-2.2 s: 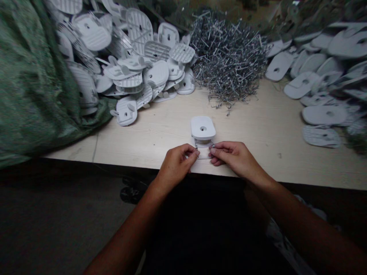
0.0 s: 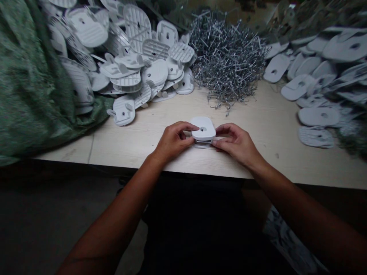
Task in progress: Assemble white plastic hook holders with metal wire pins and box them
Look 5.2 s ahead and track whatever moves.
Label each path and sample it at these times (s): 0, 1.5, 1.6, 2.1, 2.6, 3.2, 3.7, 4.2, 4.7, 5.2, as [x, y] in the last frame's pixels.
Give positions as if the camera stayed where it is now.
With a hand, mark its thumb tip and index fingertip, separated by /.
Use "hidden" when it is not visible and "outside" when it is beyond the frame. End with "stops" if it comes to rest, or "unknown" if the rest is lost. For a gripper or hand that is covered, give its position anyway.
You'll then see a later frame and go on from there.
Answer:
white plastic hook holder: [203, 131] [181, 119] [179, 118] [176, 117] [187, 123] [217, 119] [214, 121] [212, 124] [215, 121] [231, 128]
ribbed white plastic holder half: hidden hidden hidden hidden hidden hidden hidden [82, 82] [109, 87] [160, 108]
left hand: [191, 139]/[198, 130] [178, 121]/[177, 111] [177, 122]/[177, 111] [169, 122]/[170, 109] [180, 127]/[180, 116] [49, 66]/[64, 74] outside [77, 83]/[69, 69] [112, 93]/[111, 75] [153, 126]/[167, 120]
right hand: [212, 142]/[217, 132] [209, 133]/[211, 132] [210, 135]/[211, 133] [205, 136]/[206, 137] [198, 119]/[193, 128] [223, 118]/[217, 118] [220, 122]/[213, 120] [218, 126]/[210, 123] [222, 123]/[216, 123] [241, 128]/[234, 131]

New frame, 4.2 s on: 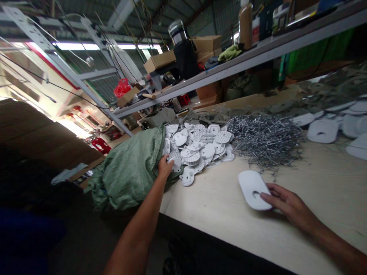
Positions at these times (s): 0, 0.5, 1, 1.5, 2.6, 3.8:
white plastic hook holder: [255, 190] [259, 188] [280, 196] [366, 234] hidden hidden
ribbed white plastic holder half: [174, 160] [186, 162] [212, 173] [213, 180] [204, 189] [204, 187]
left hand: [173, 161]/[171, 155] [187, 166]/[188, 157] [208, 187]/[217, 182] [215, 191]/[222, 184] [207, 196]/[204, 181] [209, 207]/[210, 195]
right hand: [260, 193]/[256, 188] [265, 191]/[262, 189] [291, 198]/[287, 199] outside unknown

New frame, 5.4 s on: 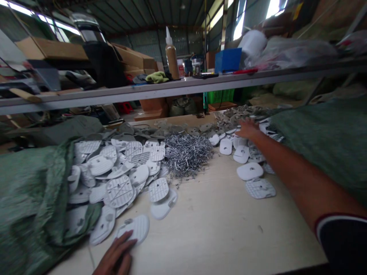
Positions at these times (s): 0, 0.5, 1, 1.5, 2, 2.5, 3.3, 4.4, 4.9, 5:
ribbed white plastic holder half: [133, 230] [133, 230] [133, 230] [133, 230] [133, 230] [133, 230] [133, 230] [136, 249] [160, 250] [160, 247]
smooth white plastic holder half with hole: [226, 146] [226, 146] [223, 147] [230, 143] [232, 139] [232, 152] [237, 144] [227, 199] [196, 226] [197, 227]
right hand: [235, 134]/[238, 123] [247, 144]/[246, 135] [215, 138]/[218, 135] [227, 147]/[228, 142] [227, 146]/[230, 143] [226, 159]/[234, 157] [234, 158]/[241, 152] [219, 215]/[219, 182] [185, 236]/[181, 221] [188, 234]/[182, 220]

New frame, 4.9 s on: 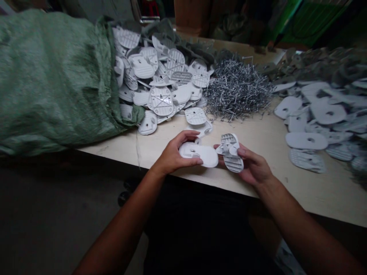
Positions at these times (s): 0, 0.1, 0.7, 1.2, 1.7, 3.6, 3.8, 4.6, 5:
ribbed white plastic holder half: [198, 154] [199, 152] [197, 145] [201, 160] [195, 158] [190, 156] [191, 158] [193, 164] [193, 160]
smooth white plastic holder half with hole: [231, 152] [232, 153] [228, 153] [230, 154] [229, 144] [216, 152] [214, 154] [210, 161] [208, 159]
left hand: [202, 164]/[200, 135] [201, 156]/[195, 131] [188, 140]/[186, 127] [207, 160]/[201, 132] [193, 138]/[196, 136] [190, 141]/[193, 134] unknown
right hand: [235, 151]/[225, 141] [238, 150]/[226, 141] [237, 151]/[224, 137] [239, 152]/[223, 136] [231, 140]/[225, 131] [215, 164]/[209, 140] [212, 165]/[208, 140] [201, 182]/[210, 143] [200, 181]/[206, 140]

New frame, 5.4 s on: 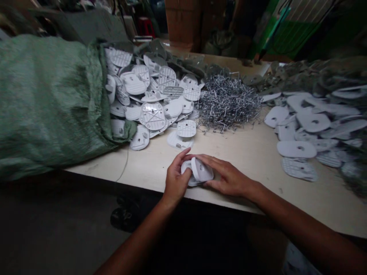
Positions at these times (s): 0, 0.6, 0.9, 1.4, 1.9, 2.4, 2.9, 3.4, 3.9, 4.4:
ribbed white plastic holder half: [190, 173] [207, 172] [207, 172] [207, 172] [207, 172] [207, 172] [215, 166] [219, 162] stops
smooth white plastic holder half with hole: [202, 170] [210, 161] [210, 161] [210, 161] [210, 161] [210, 161] [218, 157] [223, 154] stops
bent metal wire pin: hidden [227, 129] [233, 127] [231, 133] [236, 135] [242, 135] [270, 181] [274, 185] stops
left hand: [193, 167]/[189, 148] [200, 172]/[201, 151] [187, 168]/[185, 155] [185, 169]/[188, 161] [186, 170]/[189, 164] [187, 171]/[190, 158] [217, 170]/[217, 153] [210, 164]/[214, 145] [208, 157]/[212, 145] [208, 156]/[210, 144]
right hand: [204, 184]/[196, 156] [226, 125]/[228, 131] [233, 123]/[236, 126] [237, 128]/[241, 130] [238, 133]/[242, 135] [244, 135]/[246, 138] [276, 185]/[276, 193] [283, 190]/[281, 192] stops

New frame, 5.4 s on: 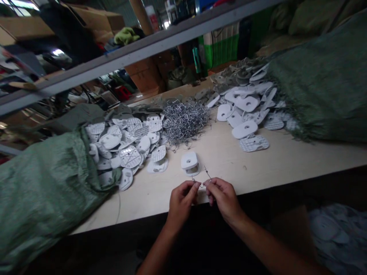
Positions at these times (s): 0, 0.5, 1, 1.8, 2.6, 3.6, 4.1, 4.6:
ribbed white plastic holder half: [191, 169] [191, 169] [191, 169] [191, 169] [197, 174] [201, 174] [199, 177] [201, 171]
smooth white plastic holder half with hole: [189, 160] [189, 160] [189, 160] [189, 160] [196, 164] [200, 166] [197, 166] [202, 166]
bent metal wire pin: [201, 180] [194, 184] [191, 180] [192, 178] [194, 179] hidden hidden hidden
left hand: [200, 184]/[201, 188] [191, 182]/[191, 189] [188, 180]/[189, 186] [188, 179]/[189, 175] [190, 178]/[193, 166] [196, 173]/[195, 168] [190, 176]/[191, 168] [188, 176]/[188, 161]
right hand: [204, 182]/[206, 191] [199, 181]/[199, 180] [195, 178]/[196, 178] [197, 174]/[198, 173] [199, 176]/[202, 175] [207, 173]/[204, 165] [204, 174]/[207, 165] [202, 176]/[202, 171]

